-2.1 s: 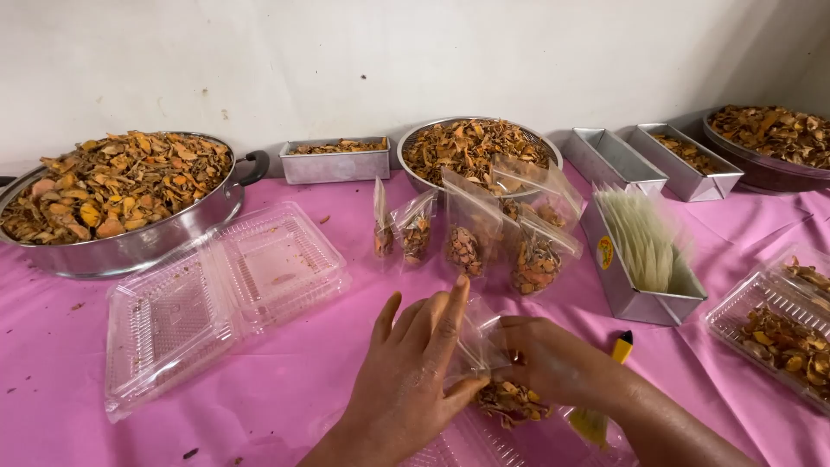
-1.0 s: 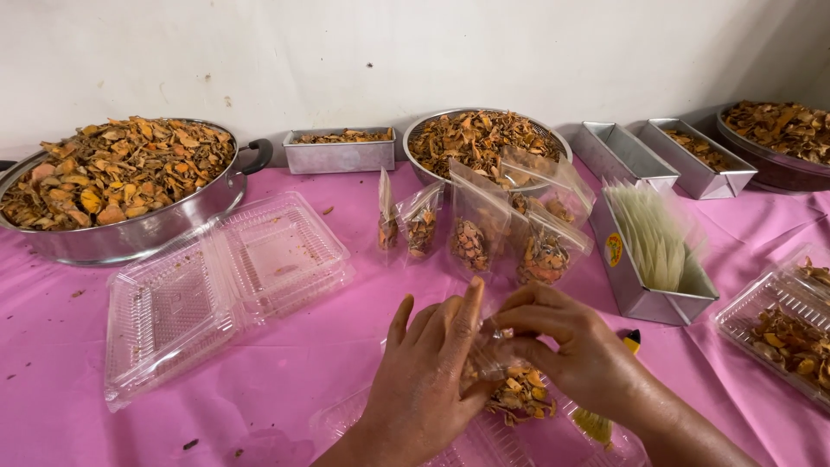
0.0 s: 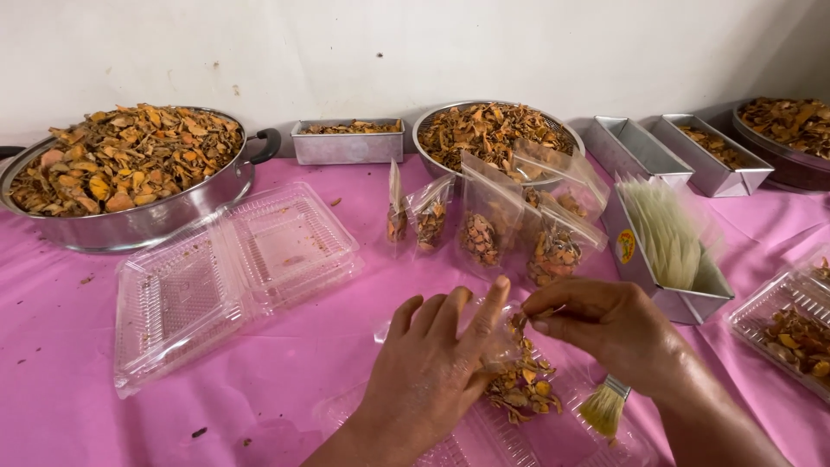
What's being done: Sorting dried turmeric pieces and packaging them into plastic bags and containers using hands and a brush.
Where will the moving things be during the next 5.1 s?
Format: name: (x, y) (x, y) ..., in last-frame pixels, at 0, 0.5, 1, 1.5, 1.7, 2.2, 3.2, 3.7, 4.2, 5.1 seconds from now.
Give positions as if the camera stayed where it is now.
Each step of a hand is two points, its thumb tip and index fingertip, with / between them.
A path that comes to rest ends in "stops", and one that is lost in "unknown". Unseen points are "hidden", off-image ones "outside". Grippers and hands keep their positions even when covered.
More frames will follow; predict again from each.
small clear zip bag: (501, 340) (503, 350) (454, 298) (495, 343) (495, 340) (485, 336) (494, 338) (498, 349) (444, 292) (487, 327)
left hand: (491, 378)/(497, 279) (511, 386)/(492, 279) (474, 329)/(392, 219) (499, 371)/(488, 274) (497, 375)/(496, 280) (514, 371)/(455, 261) (501, 375)/(493, 277) (523, 385)/(484, 276) (470, 329)/(373, 209) (500, 360)/(457, 262)
right hand: (535, 328)/(524, 312) (508, 330)/(497, 326) (516, 340)/(495, 327) (522, 344)/(506, 341) (543, 310)/(544, 281) (551, 315)/(539, 292) (538, 328)/(530, 301) (524, 333)/(514, 314) (520, 404)/(483, 359) (513, 364)/(511, 357)

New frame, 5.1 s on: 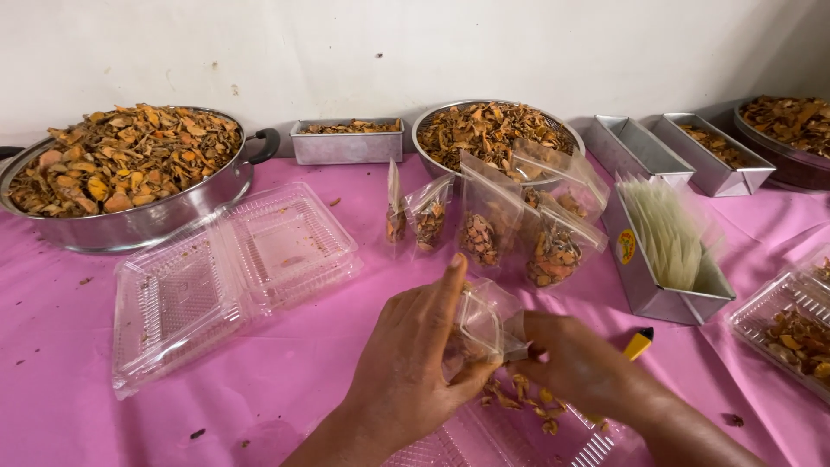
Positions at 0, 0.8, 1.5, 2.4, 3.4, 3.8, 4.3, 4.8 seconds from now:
small clear zip bag: (485, 328) (485, 333) (481, 321) (495, 342) (482, 336) (460, 300) (495, 337) (494, 340)
small heap of dried turmeric pieces: (524, 387) (533, 391) (489, 389) hidden (532, 383) (532, 383) (516, 382) (532, 318)
left hand: (498, 362)/(455, 263) (515, 377)/(429, 241) (489, 352)/(462, 261) (494, 371)/(506, 287) (514, 379)/(456, 259) (487, 351)/(369, 212) (499, 374)/(486, 273) (512, 390)/(470, 262)
right hand: (512, 365)/(511, 357) (559, 324)/(547, 303) (475, 386)/(478, 395) (477, 383)/(480, 377) (553, 338)/(521, 329) (526, 365)/(508, 329) (506, 369)/(520, 368) (571, 325)/(563, 305)

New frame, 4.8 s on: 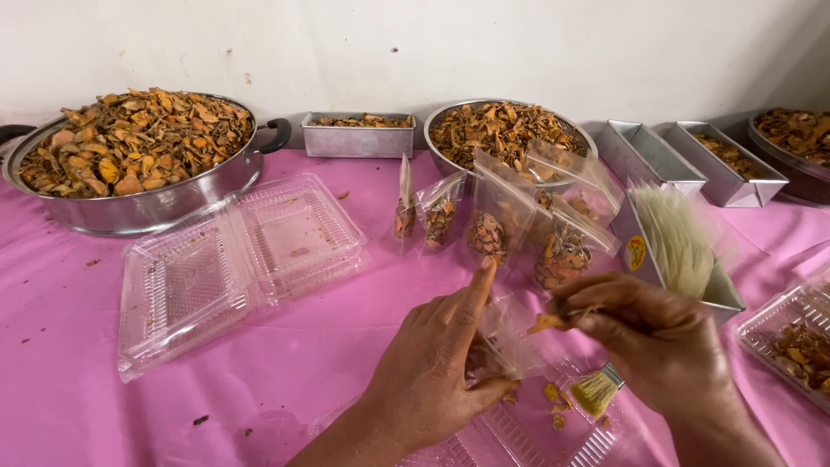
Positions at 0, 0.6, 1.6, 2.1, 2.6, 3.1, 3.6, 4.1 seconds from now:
small clear zip bag: (503, 342) (498, 351) (502, 346) (493, 334) (481, 312) (481, 313) (485, 313) (489, 315)
small heap of dried turmeric pieces: (550, 322) (555, 403) (555, 403) (555, 403) (501, 382) (514, 380) (515, 372) (507, 373)
left hand: (519, 393)/(483, 262) (535, 400)/(480, 265) (522, 389)/(491, 280) (516, 377)/(465, 260) (500, 346)/(441, 245) (499, 344)/(453, 253) (496, 343)/(460, 254) (495, 349)/(470, 257)
right hand: (583, 330)/(576, 310) (539, 395)/(510, 350) (518, 387)/(505, 374) (554, 344)/(539, 326) (490, 366)/(485, 349) (492, 362)/(491, 356) (510, 354)/(485, 342) (514, 367)/(486, 376)

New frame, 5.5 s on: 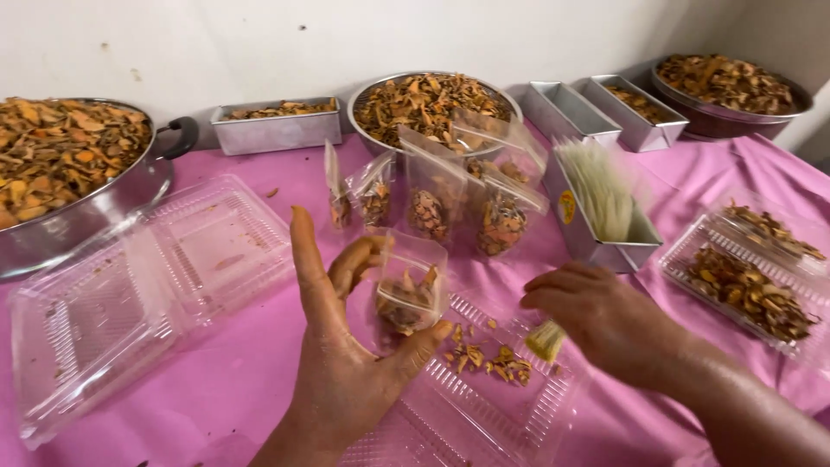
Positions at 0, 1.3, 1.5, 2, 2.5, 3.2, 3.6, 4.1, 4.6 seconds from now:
small clear zip bag: (409, 293) (415, 290) (416, 291) (421, 293) (419, 295) (420, 295) (423, 298) (423, 297) (438, 298)
yellow-handled brush: (554, 333) (484, 290) stops
clear plastic clamshell container: (454, 402) (454, 402) (454, 402) (454, 402) (445, 412) (456, 403) (456, 405) (421, 417) (421, 417)
small heap of dried turmeric pieces: (490, 359) (484, 369) (463, 372) (463, 372) (463, 372) (463, 372) (463, 372) (462, 356) (450, 374)
left hand: (442, 327)/(296, 217) (448, 328)/(367, 230) (449, 333)/(371, 235) (452, 334)/(370, 235) (455, 336)/(373, 239) (458, 336)/(376, 239) (456, 332)/(378, 241) (458, 337)/(384, 240) (456, 339)/(414, 241)
right hand: (546, 311)/(524, 308) (522, 373)/(500, 355) (508, 346)/(505, 349) (553, 354)/(551, 366) (550, 346)/(531, 353) (574, 343)/(559, 353) (566, 350)/(576, 363) (499, 358)/(502, 365) (460, 362)/(437, 353)

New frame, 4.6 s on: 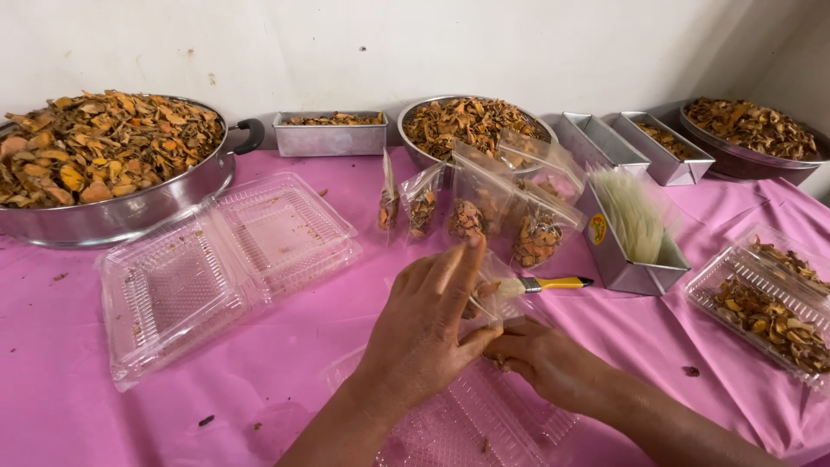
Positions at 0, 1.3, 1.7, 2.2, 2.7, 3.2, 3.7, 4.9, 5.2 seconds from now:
small clear zip bag: (490, 292) (462, 272) (475, 283) (480, 295) (481, 303) (479, 303) (482, 300) stops
small heap of dried turmeric pieces: (498, 361) (501, 356) (495, 364) (531, 311) (480, 316) (471, 315) stops
left hand: (500, 333)/(477, 238) (489, 302)/(367, 192) (503, 317)/(404, 204) (510, 338)/(450, 223) (515, 337)/(435, 219) (514, 326)/(425, 216) (510, 332)/(416, 209) (512, 329)/(427, 212) (511, 324)/(422, 213)
right hand: (495, 361)/(474, 351) (511, 373)/(475, 341) (500, 367)/(484, 367) (531, 324)/(521, 308) (526, 286)/(504, 279) (511, 342)/(481, 335) (552, 281)/(542, 253) (546, 397)/(558, 406) (537, 376)/(501, 342)

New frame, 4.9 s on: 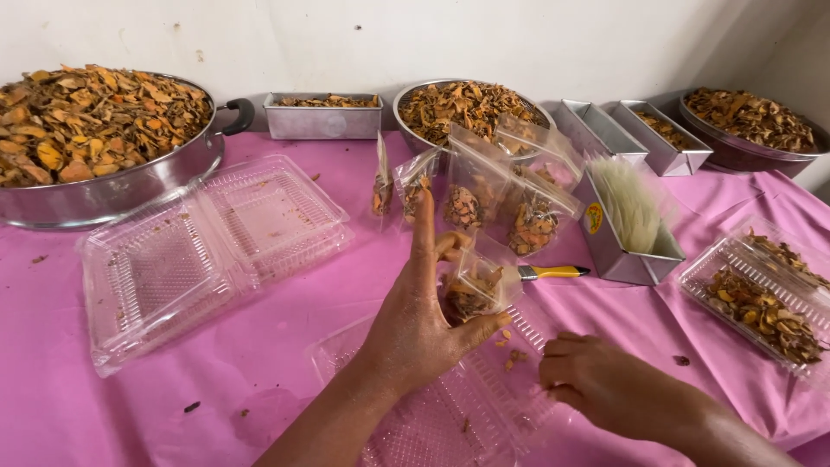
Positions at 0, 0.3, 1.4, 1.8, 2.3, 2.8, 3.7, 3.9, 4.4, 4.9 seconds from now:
left hand: (507, 319)/(421, 198) (506, 314)/(416, 198) (511, 329)/(428, 198) (504, 312)/(401, 189) (505, 315)/(406, 195) (507, 326)/(412, 202) (504, 328)/(420, 204) (510, 329)/(419, 197) (500, 313)/(407, 197) (500, 317)/(407, 197)
right hand: (539, 387)/(550, 396) (530, 366)/(495, 331) (512, 284)/(493, 260) (510, 347)/(483, 332) (504, 348)/(500, 358) (542, 277)/(533, 261) (561, 265)/(559, 253) (526, 263)/(522, 252) (438, 466)/(471, 453) (442, 453)/(469, 452)

